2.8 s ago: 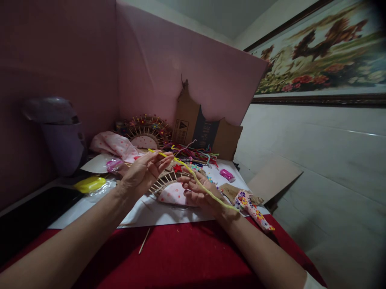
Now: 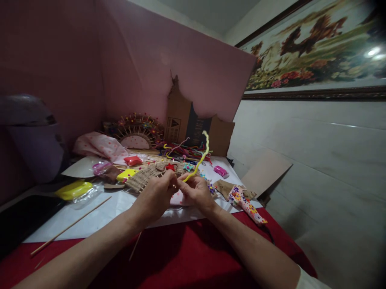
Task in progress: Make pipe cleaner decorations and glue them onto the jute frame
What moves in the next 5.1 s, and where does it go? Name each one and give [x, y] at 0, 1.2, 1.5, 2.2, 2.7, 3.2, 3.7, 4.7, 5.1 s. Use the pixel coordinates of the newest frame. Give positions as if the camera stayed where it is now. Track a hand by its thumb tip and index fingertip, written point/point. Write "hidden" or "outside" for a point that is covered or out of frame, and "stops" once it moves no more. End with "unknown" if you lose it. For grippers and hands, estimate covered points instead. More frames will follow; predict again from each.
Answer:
yellow pipe cleaner: [201, 161] [195, 171] [198, 165] [195, 170] [195, 170] [194, 170] [196, 170] [199, 176] [199, 172]
left hand: [176, 188]/[176, 188] [182, 183]/[179, 185] [180, 188]/[175, 193] [179, 182]/[180, 186] [178, 181]/[179, 185] [177, 180]/[178, 183] [177, 180]/[179, 185] [174, 180]/[175, 184] [175, 187]/[174, 190]
right hand: [177, 180]/[177, 183] [183, 177]/[185, 180] [180, 179]/[182, 182] [187, 173]/[188, 177] [185, 174]/[187, 179] [184, 175]/[187, 178] [185, 174]/[187, 176] [179, 180]/[183, 181] [178, 183]/[182, 183]

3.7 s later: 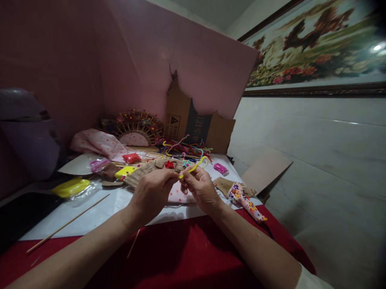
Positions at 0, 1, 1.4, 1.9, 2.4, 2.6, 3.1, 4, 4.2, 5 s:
yellow pipe cleaner: [195, 167] [198, 173] [199, 169] [203, 171] [210, 179] [203, 167] [203, 169] [196, 160] [206, 168] [197, 160]
left hand: [176, 177]/[178, 182] [173, 178]/[174, 182] [173, 185]/[172, 188] [178, 177]/[176, 181] [179, 179]/[177, 183] [176, 187]/[176, 190] [182, 182]/[179, 188] [179, 185]/[176, 194] [181, 180]/[179, 189] [181, 183]/[180, 190]
right hand: [183, 172]/[186, 174] [178, 177]/[182, 179] [176, 181]/[181, 180] [178, 175]/[183, 177] [179, 178]/[183, 179] [178, 183]/[179, 182] [180, 177]/[183, 177] [177, 181]/[178, 181] [180, 177]/[181, 178] [181, 175]/[184, 179]

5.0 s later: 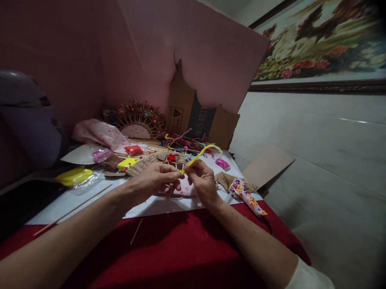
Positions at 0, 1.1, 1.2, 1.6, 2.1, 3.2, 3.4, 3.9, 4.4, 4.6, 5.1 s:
yellow pipe cleaner: [200, 153] [208, 156] [212, 157] [213, 160] [220, 168] [223, 180] [222, 169] [226, 170] [231, 174] [224, 183] [226, 182]
left hand: [184, 175]/[182, 183] [183, 173]/[180, 181] [184, 173]/[182, 180] [182, 184]/[177, 190] [183, 174]/[183, 180] [182, 170]/[182, 179] [183, 174]/[180, 184] [184, 173]/[184, 183] [181, 178]/[177, 184] [180, 182]/[175, 189] [183, 171]/[183, 179]
right hand: [184, 168]/[186, 172] [184, 168]/[187, 169] [185, 169]/[186, 170] [180, 175]/[182, 178] [184, 168]/[186, 170] [184, 169]/[185, 171] [184, 169]/[185, 172] [186, 167]/[187, 170] [182, 171]/[184, 174] [178, 176]/[181, 177] [182, 168]/[185, 171]

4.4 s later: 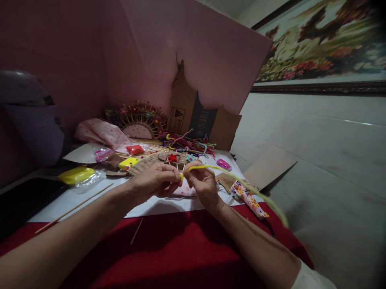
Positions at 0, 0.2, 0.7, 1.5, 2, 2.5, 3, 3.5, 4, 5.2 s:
yellow pipe cleaner: [232, 175] [225, 183] [227, 182] [226, 167] [230, 182] [230, 172] [233, 172] [233, 173] [226, 182] [208, 161]
left hand: [182, 178]/[178, 184] [181, 182]/[176, 189] [184, 171]/[184, 179] [185, 173]/[184, 184] [184, 172]/[180, 181] [187, 170]/[182, 180] [190, 172]/[183, 183] [184, 170]/[178, 180] [186, 170]/[182, 181] [179, 166]/[175, 175]

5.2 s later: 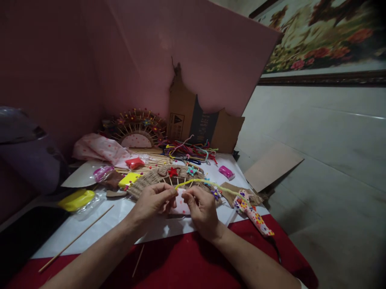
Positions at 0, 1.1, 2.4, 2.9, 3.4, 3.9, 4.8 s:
yellow pipe cleaner: [209, 183] [172, 232] [179, 234] [193, 232] [202, 235] [201, 234] [190, 235]
left hand: [179, 190]/[176, 200] [180, 189]/[179, 196] [180, 188]/[177, 192] [181, 190]/[179, 193] [182, 190]/[178, 196] [180, 189]/[176, 196] [183, 193]/[177, 203]
right hand: [186, 193]/[183, 199] [178, 186]/[181, 189] [178, 191]/[177, 195] [177, 196]/[176, 199] [176, 200]/[179, 200] [176, 193]/[178, 192] [179, 196]/[181, 195]

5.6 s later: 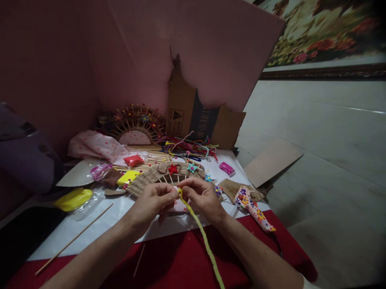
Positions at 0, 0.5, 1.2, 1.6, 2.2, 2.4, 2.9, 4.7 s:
yellow pipe cleaner: [203, 234] [193, 238] [187, 239] [175, 236] [205, 235] [208, 234] [200, 235] [193, 237]
left hand: [184, 191]/[175, 202] [184, 199]/[176, 207] [185, 195]/[175, 206] [179, 188]/[176, 193] [183, 188]/[178, 194] [184, 190]/[179, 195] [183, 189]/[180, 192] [181, 193]/[181, 190]

